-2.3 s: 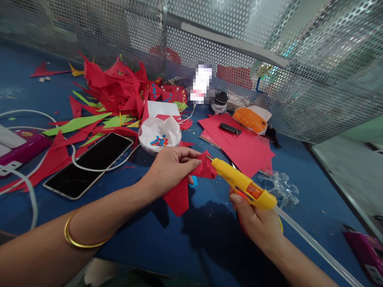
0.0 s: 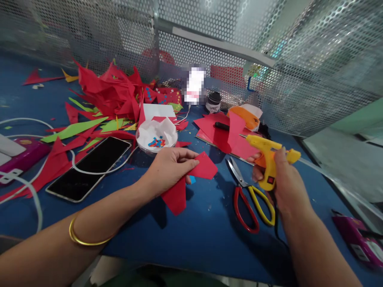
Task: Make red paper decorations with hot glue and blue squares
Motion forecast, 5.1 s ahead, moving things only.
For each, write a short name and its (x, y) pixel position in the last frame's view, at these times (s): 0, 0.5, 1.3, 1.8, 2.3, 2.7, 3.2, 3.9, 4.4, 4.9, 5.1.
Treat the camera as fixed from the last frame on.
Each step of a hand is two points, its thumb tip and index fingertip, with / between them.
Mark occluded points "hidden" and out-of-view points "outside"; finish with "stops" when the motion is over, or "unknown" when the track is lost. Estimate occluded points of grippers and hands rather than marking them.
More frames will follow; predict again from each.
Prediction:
red folded paper decoration: (184, 180) (180, 180) (123, 141) (121, 140) (117, 141) (119, 141) (119, 143) (121, 144) (140, 165) (165, 190) (174, 188)
yellow hot glue gun: (271, 155) (286, 168) (280, 171) stops
left hand: (201, 162)/(203, 162) (200, 161)/(198, 158) (125, 124)/(123, 121) (119, 123)/(121, 120) (120, 124)/(120, 124) (122, 124)/(123, 124) (123, 124)/(124, 125) (123, 125)/(126, 124) (153, 145)/(155, 142) (184, 173)/(184, 165) (190, 178)/(188, 164)
right hand: (272, 148)/(254, 156) (284, 176)/(284, 171) (260, 154)/(252, 143) (162, 133)/(160, 137) (163, 136)/(164, 137) (162, 136)/(163, 136) (161, 135)/(163, 137) (162, 134)/(162, 137) (184, 112)/(184, 115) (195, 176)/(195, 180) (201, 176)/(201, 182)

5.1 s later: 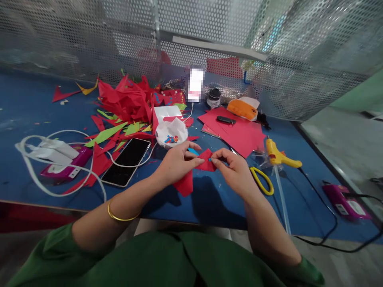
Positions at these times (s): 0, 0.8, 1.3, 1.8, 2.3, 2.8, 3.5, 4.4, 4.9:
red folded paper decoration: (193, 169) (194, 173) (195, 171) (195, 173) (194, 176) stops
left hand: (205, 161)/(201, 152) (204, 166)/(203, 167) (204, 162)/(201, 164) (205, 164)/(203, 166) (204, 165)/(200, 161) (205, 166)/(205, 168) stops

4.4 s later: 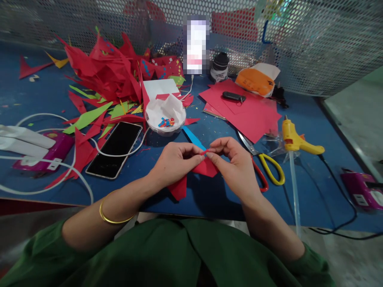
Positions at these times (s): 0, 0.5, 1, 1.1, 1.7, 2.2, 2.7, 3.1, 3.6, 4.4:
left hand: (205, 158)/(207, 160) (207, 157)/(207, 160) (206, 158)/(207, 162) (206, 158)/(207, 162) (206, 160)/(203, 166) (205, 162)/(203, 169) (205, 160)/(202, 166) stops

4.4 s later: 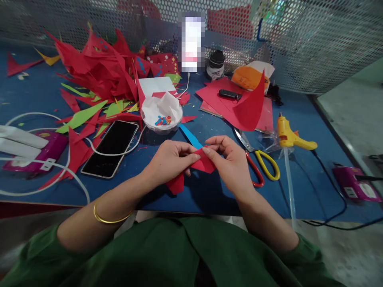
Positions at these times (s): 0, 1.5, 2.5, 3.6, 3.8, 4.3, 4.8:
red folded paper decoration: (191, 167) (191, 166) (188, 161) (189, 160) (187, 160) stops
yellow hot glue gun: (288, 136) (288, 136) (289, 136) (316, 120) (291, 123) (240, 166) (233, 170)
small blue square: hidden (204, 149) (201, 144) (201, 143) (200, 142) (196, 137) (196, 137)
left hand: (202, 157)/(200, 162) (203, 155)/(198, 161) (203, 150)/(196, 155) (203, 150)/(197, 155) (203, 149)/(196, 153) (199, 148)/(195, 150) (197, 147)/(196, 149)
right hand: (205, 147)/(208, 143) (206, 144)/(210, 138) (310, 153)/(313, 149) (301, 129)/(297, 124) (279, 129)/(267, 131) (227, 171)/(226, 173) (218, 174)/(220, 173)

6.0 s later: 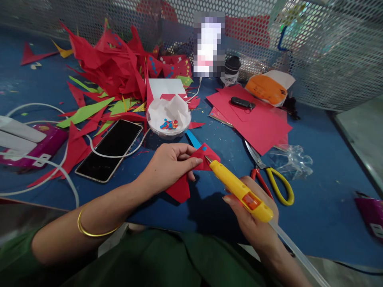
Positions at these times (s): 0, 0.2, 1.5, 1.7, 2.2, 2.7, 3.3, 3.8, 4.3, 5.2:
yellow hot glue gun: (242, 192) (241, 192) (243, 192) (243, 192) (243, 192) (243, 192) (244, 192) (255, 183) (308, 159) (303, 150)
right hand: (222, 192)/(228, 195) (222, 192)/(229, 195) (223, 192)/(234, 199) (223, 192)/(234, 198) (223, 193)/(234, 198) (223, 192)/(235, 199) (225, 192)/(235, 201) (237, 185)/(241, 193) (288, 166)/(293, 160) (309, 140)/(316, 131)

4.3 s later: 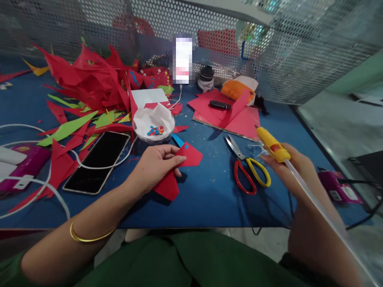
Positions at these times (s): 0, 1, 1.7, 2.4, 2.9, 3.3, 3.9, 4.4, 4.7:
red folded paper decoration: (176, 169) (176, 173) (176, 175) (175, 172) (175, 172) (177, 177) (182, 174) (181, 178) (180, 179)
small blue square: (187, 147) (187, 151) (187, 153) (186, 150) (188, 150) (194, 157) (198, 155) (198, 158) (199, 158)
left hand: (190, 157)/(186, 159) (187, 160)/(186, 164) (185, 163)/(183, 168) (183, 161)/(184, 166) (186, 161)/(185, 165) (190, 167)/(190, 170) (193, 172)/(188, 170) (193, 172)/(195, 174) (190, 173)/(194, 175)
right hand: (260, 155)/(264, 149) (273, 131)/(276, 123) (153, 126)/(151, 131) (152, 122)/(150, 124) (198, 142)/(202, 145) (201, 170)/(203, 173) (206, 167)/(207, 171) (201, 169)/(197, 172) (199, 170)/(196, 172)

